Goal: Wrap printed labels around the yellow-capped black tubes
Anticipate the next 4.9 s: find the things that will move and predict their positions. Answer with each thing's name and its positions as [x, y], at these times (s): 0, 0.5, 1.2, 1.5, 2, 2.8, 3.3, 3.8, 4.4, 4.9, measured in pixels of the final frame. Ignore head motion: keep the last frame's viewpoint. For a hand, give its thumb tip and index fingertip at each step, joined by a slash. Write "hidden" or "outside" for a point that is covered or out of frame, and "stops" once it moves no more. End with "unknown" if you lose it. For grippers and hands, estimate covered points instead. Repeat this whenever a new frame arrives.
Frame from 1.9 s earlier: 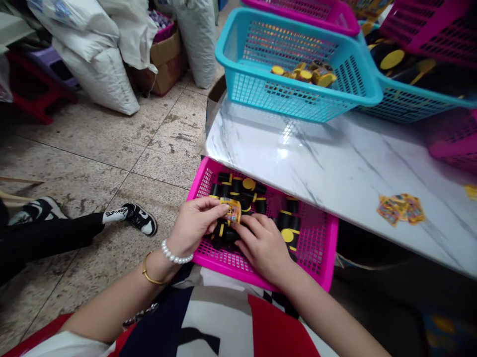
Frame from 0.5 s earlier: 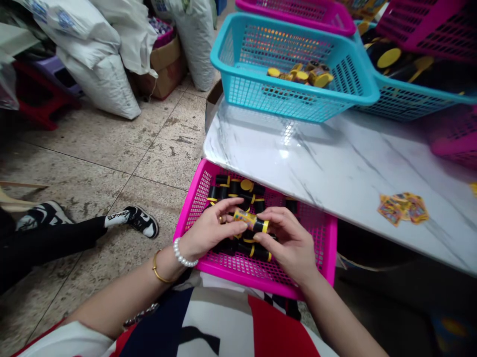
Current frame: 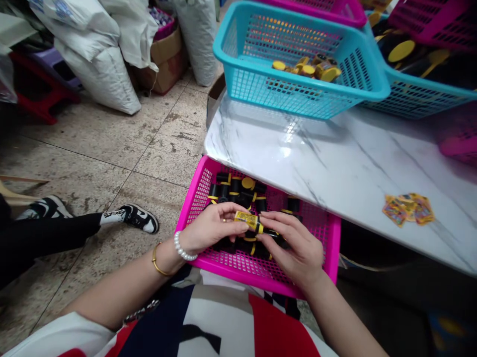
yellow printed label: [246, 220] [252, 226] [253, 229] [248, 219] [251, 235] [347, 33] hidden hidden hidden hidden
yellow-capped black tube: [253, 223] [255, 228] [257, 231] [253, 221] [252, 236] [343, 45] hidden hidden hidden hidden
pile of printed labels: [408, 208] [408, 208] [408, 208] [408, 208] [408, 208] [408, 208] [408, 208] [394, 202] [406, 205] [399, 201]
left hand: [254, 228]/[255, 217] [253, 220]/[251, 220] [256, 219]/[251, 227] [258, 226]/[256, 218] [254, 221]/[251, 227] [270, 315]/[273, 291] [268, 278]/[272, 280] [276, 270]/[272, 268] [267, 270]/[271, 267] unknown
right hand: [260, 234]/[258, 220] [261, 232]/[259, 221] [262, 237]/[265, 225] [259, 232]/[263, 222] [260, 235]/[257, 223] [355, 83]/[388, 24] [363, 214]/[355, 205] [402, 203]/[419, 207] [403, 204]/[438, 207] unknown

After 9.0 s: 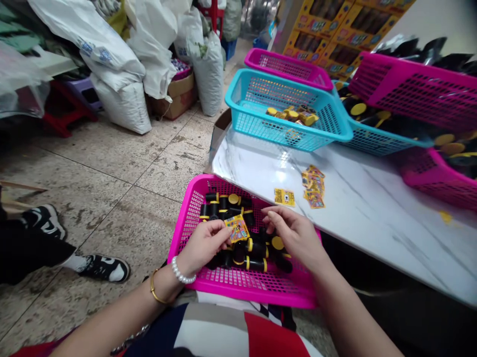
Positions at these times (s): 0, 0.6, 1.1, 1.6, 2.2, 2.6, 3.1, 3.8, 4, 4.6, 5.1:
yellow printed label: [236, 229] [240, 233] [236, 234] [221, 231] [234, 231] [234, 231] [238, 232] [236, 237] [241, 234] stops
left hand: [236, 227]/[230, 241] [226, 228]/[229, 239] [233, 231]/[231, 234] [219, 228]/[211, 235] [231, 225]/[232, 227] [232, 227]/[230, 228] [234, 229]/[234, 232] [249, 243]/[247, 234] [245, 237]/[245, 227] [247, 233]/[244, 235] [248, 236]/[247, 229]
right hand: [269, 212]/[263, 213] [246, 229]/[245, 243] [240, 236]/[237, 246] [232, 263]/[230, 257] [253, 238]/[247, 217] [251, 242]/[246, 223] [248, 240]/[247, 229] [249, 249]/[251, 219] [256, 246]/[253, 236] [254, 244]/[253, 234] [250, 243]/[248, 232]

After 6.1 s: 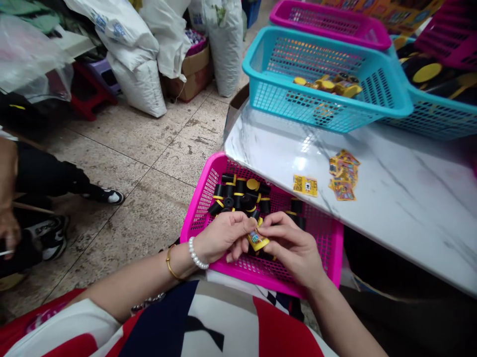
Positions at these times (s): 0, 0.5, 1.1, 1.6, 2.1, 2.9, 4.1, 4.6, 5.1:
yellow printed label: [305, 185] [305, 185] [305, 185] [305, 185] [295, 193] [267, 217] [270, 224] [262, 226] [251, 228]
left hand: [257, 219]/[249, 233] [259, 223]/[254, 236] [253, 222]/[253, 240] [250, 237]/[252, 242] [268, 211]/[268, 215] [260, 216]/[256, 221] [248, 214]/[245, 217] [254, 224]/[255, 226] [250, 222]/[248, 227]
right hand: [262, 245]/[261, 235] [265, 242]/[265, 243] [256, 249]/[254, 253] [369, 101]/[361, 84] [308, 185]/[307, 185] [267, 217]/[262, 225] [271, 217]/[276, 238] [267, 221]/[266, 239] [252, 231]/[258, 250]

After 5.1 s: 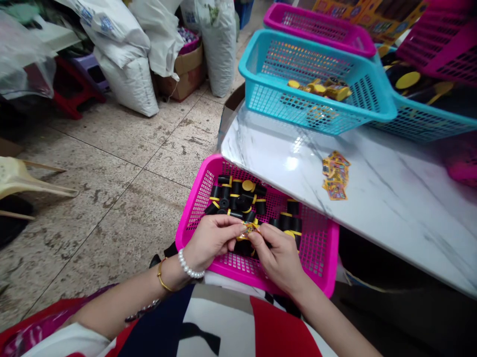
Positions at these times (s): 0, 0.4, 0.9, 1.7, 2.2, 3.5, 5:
yellow printed label: [250, 229] [247, 239] [248, 239] [243, 212] [249, 213] [248, 230] hidden
yellow-capped black tube: hidden hidden hidden [261, 214] [263, 218] [252, 230] hidden
left hand: [248, 224]/[247, 229] [245, 232]/[238, 231] [249, 235]/[246, 235] [242, 210]/[240, 210] [238, 211]/[237, 204] [251, 217]/[249, 220] [240, 285]/[247, 270]
right hand: [250, 233]/[256, 251] [261, 210]/[263, 205] [256, 205]/[261, 202] [261, 215]/[260, 208] [254, 224]/[264, 213] [257, 231]/[254, 219] [245, 229]/[242, 228]

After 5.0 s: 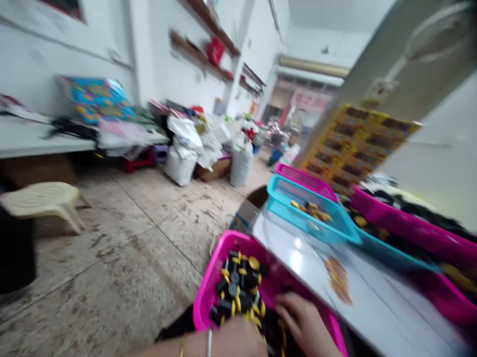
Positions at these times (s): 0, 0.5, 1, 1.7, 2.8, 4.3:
yellow-capped black tube: hidden hidden [301, 317] [310, 255] stops
yellow printed label: hidden hidden hidden [341, 274] [269, 293] [280, 285]
left hand: [281, 347]/[283, 337] [234, 206]/[227, 181] [276, 343]/[276, 337] outside/[300, 354] [278, 290]/[269, 278] [276, 282]/[268, 283]

